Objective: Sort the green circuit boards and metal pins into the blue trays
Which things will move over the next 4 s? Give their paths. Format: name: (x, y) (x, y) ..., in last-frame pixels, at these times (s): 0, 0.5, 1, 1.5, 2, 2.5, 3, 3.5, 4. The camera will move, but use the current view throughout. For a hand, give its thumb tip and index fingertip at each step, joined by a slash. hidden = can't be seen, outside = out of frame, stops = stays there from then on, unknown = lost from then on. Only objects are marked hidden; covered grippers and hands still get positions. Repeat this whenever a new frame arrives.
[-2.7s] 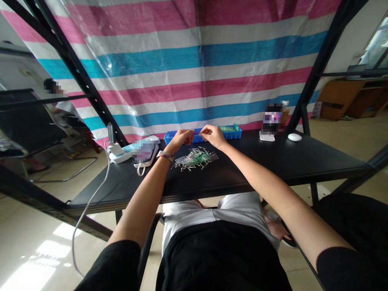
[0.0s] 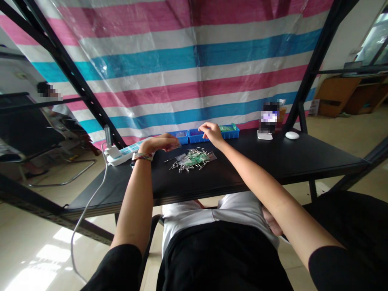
small clear plastic bag: (197, 132) (193, 132) (194, 130) (196, 130) (191, 132) (183, 131) (181, 135) hidden hidden
small clear plastic bag: (181, 158) (181, 158) (181, 158) (181, 158) (181, 158) (181, 158) (180, 159) (191, 134) (190, 135)
left hand: (182, 135)/(179, 138) (194, 130)/(194, 135) (190, 126)/(187, 139) (194, 133)/(192, 133) (189, 126)/(190, 137) (184, 129)/(183, 130) (169, 126)/(172, 129) (188, 130)/(189, 133) (193, 133)/(188, 138)
right hand: (199, 128)/(199, 131) (195, 132)/(197, 130) (199, 130)/(200, 129) (199, 128)/(197, 126) (195, 132)/(196, 132) (192, 139)/(191, 135) (181, 164)/(178, 160) (193, 131)/(194, 133) (192, 133)/(195, 134)

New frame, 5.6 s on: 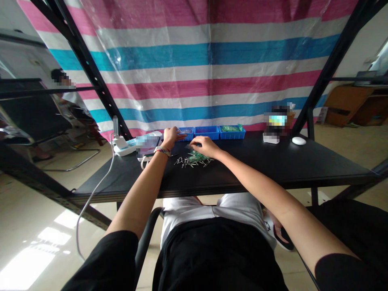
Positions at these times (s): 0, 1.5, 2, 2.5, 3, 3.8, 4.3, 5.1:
small clear plastic bag: (190, 147) (199, 131) (199, 132) (198, 132) (185, 130) (187, 132) (187, 132) hidden
bagged green circuit board: hidden hidden hidden hidden (196, 152) (196, 150) (196, 148) (201, 129)
left hand: (179, 128)/(178, 127) (200, 131)/(198, 132) (199, 131)/(194, 135) (196, 131)/(197, 132) (184, 127)/(180, 124) (184, 130)/(184, 127) (186, 129)/(187, 129) (200, 129)/(194, 135)
right hand: (191, 146)/(190, 148) (202, 132)/(200, 132) (201, 132)/(204, 131) (201, 133)/(200, 130) (197, 152)/(197, 151) (198, 150)/(197, 151) (200, 150)/(198, 150) (200, 130)/(205, 130)

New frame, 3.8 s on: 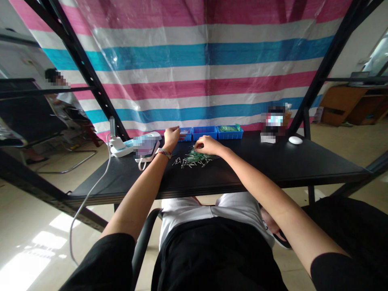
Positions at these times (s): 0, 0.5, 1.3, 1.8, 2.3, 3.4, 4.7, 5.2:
bagged green circuit board: (194, 150) (194, 149) (199, 129) (200, 130) (198, 131) (225, 126) (229, 129) (229, 129)
bagged green circuit board: hidden hidden (204, 155) (204, 155) (204, 155) (204, 155) (203, 153) (203, 147)
left hand: (181, 130)/(182, 128) (183, 129)/(185, 130) (198, 129)/(192, 135) (198, 130)/(196, 132) (197, 128)/(197, 136) (197, 134)/(197, 131) (203, 149)/(203, 151) (204, 141)/(202, 148)
right hand: (197, 151)/(195, 151) (198, 151)/(197, 150) (198, 130)/(203, 130) (204, 126)/(203, 120) (202, 130)/(200, 130) (229, 122)/(226, 122) (208, 160)/(207, 153) (207, 150)/(208, 149)

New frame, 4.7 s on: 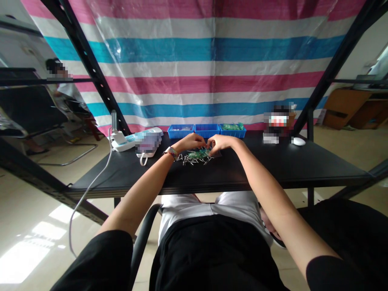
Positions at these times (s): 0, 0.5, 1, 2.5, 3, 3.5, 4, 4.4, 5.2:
bagged green circuit board: (206, 150) (207, 144) (208, 139) (235, 121) (236, 127) stops
small clear plastic bag: (216, 154) (216, 154) (216, 154) (216, 154) (216, 154) (216, 152) (215, 152) (211, 141) (205, 130)
left hand: (205, 146)/(205, 148) (207, 138)/(204, 146) (207, 141)/(205, 139) (203, 128)/(200, 135) (204, 134)/(202, 139) (206, 145)/(209, 145) (202, 136)/(206, 143) (205, 135)/(206, 140) (205, 128)/(198, 138)
right hand: (210, 158)/(208, 150) (209, 148)/(210, 147) (204, 135)/(211, 138) (235, 122)/(232, 121) (240, 127)/(238, 128) (212, 150)/(219, 147) (215, 160)/(222, 153) (212, 144)/(220, 140) (205, 130)/(208, 128)

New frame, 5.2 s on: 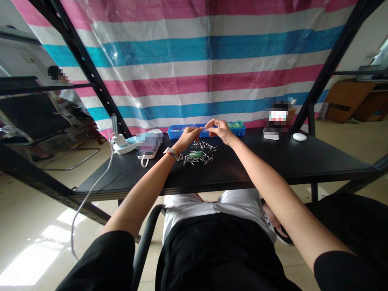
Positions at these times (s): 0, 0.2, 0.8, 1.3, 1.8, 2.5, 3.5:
small clear plastic bag: (204, 129) (204, 128) (204, 129) (203, 127) (183, 128) stops
bagged green circuit board: (196, 154) (196, 154) (196, 154) (196, 154) (195, 153) (199, 130) (203, 129)
left hand: (204, 127)/(198, 137) (203, 126)/(202, 135) (201, 127)/(196, 129) (205, 131)/(203, 127) (179, 117)/(177, 120) (194, 121)/(196, 128) (201, 126)/(200, 131)
right hand: (203, 129)/(207, 127) (203, 130)/(206, 129) (207, 126)/(211, 125) (205, 126)/(209, 126) (195, 156)/(196, 150) (199, 128)/(201, 129) (201, 129)/(200, 126)

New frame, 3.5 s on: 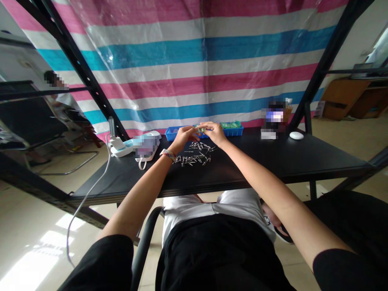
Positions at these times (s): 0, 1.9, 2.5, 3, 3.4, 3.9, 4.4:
bagged green circuit board: (201, 130) (229, 125) stops
right hand: (199, 130)/(198, 128) (192, 148)/(190, 144) (199, 145)/(197, 142) (193, 160)/(192, 149) (205, 150)/(202, 150) (212, 140)/(207, 141) (208, 139)/(204, 139)

